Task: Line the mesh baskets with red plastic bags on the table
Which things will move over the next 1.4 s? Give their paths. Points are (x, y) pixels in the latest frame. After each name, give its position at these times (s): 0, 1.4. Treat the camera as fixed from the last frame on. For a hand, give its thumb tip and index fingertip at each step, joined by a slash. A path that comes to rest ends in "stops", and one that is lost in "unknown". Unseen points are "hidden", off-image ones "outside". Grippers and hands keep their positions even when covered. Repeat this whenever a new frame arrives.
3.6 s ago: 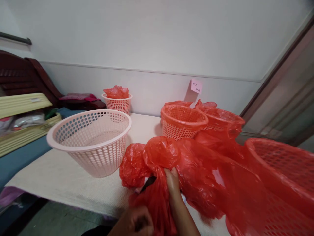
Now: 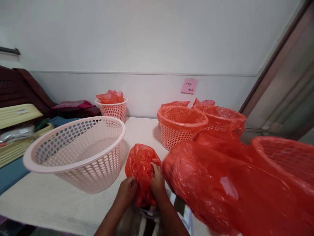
left hand: (136, 184)/(137, 186) (139, 180)/(141, 172)
right hand: (152, 174)/(150, 163) (147, 181)/(146, 176)

